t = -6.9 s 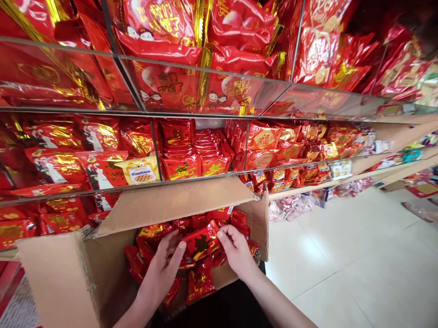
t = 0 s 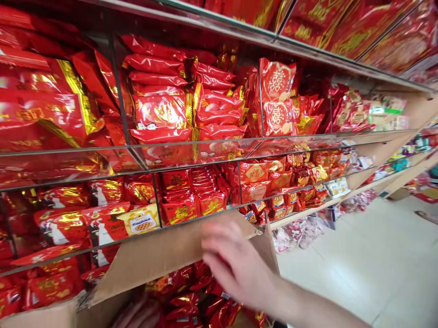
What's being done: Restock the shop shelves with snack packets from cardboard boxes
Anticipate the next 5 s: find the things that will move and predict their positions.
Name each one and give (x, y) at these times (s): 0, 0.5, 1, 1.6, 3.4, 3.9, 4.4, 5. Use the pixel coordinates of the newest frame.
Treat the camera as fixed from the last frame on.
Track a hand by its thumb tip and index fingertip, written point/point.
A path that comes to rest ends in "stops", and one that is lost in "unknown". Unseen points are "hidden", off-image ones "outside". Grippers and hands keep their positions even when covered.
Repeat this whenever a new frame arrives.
red snack packet with gold print: hidden (203, 301) (209, 287) (200, 293) hidden hidden hidden hidden
right hand: (206, 259)/(196, 247) outside/(200, 292) (233, 252)/(224, 267) (212, 294)/(209, 270) (197, 159)/(194, 153) unknown

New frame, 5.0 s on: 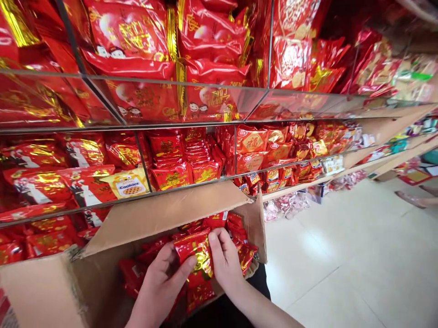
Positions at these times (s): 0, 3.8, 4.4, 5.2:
red snack packet with gold print: (195, 253) (198, 145) (192, 139) (194, 139)
right hand: (212, 232)/(209, 243) (211, 149)/(211, 145) (192, 134)/(194, 128) (195, 282)/(192, 272)

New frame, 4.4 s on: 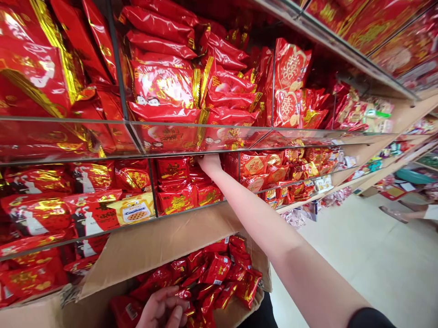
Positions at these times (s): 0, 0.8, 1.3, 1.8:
red snack packet with gold print: hidden (178, 308) (192, 323) (200, 287)
right hand: (197, 156)/(198, 151) (204, 324)/(199, 311) (202, 290)/(198, 300) (220, 252)/(220, 271)

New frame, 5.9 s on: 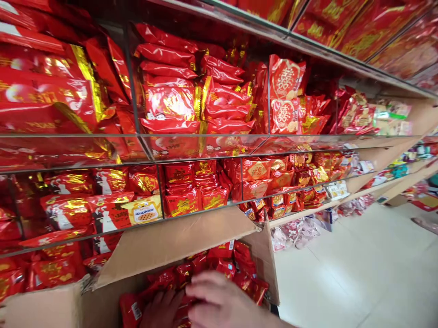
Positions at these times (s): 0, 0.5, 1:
red snack packet with gold print: hidden (196, 305) (205, 301)
right hand: (193, 321)/(191, 318) outside/(193, 286) (219, 267)/(215, 275)

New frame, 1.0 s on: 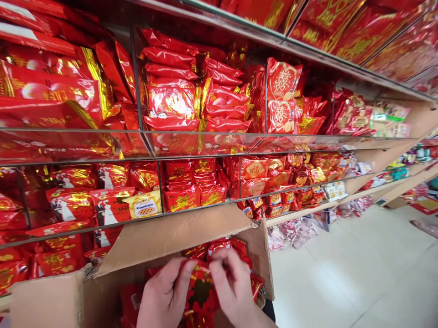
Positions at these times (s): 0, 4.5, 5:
red snack packet with gold print: (201, 290) (208, 165) (208, 165)
red snack packet with gold print: hidden (204, 290) (200, 282)
right hand: (215, 259)/(210, 266) (219, 252)/(219, 276) (217, 253)/(213, 271)

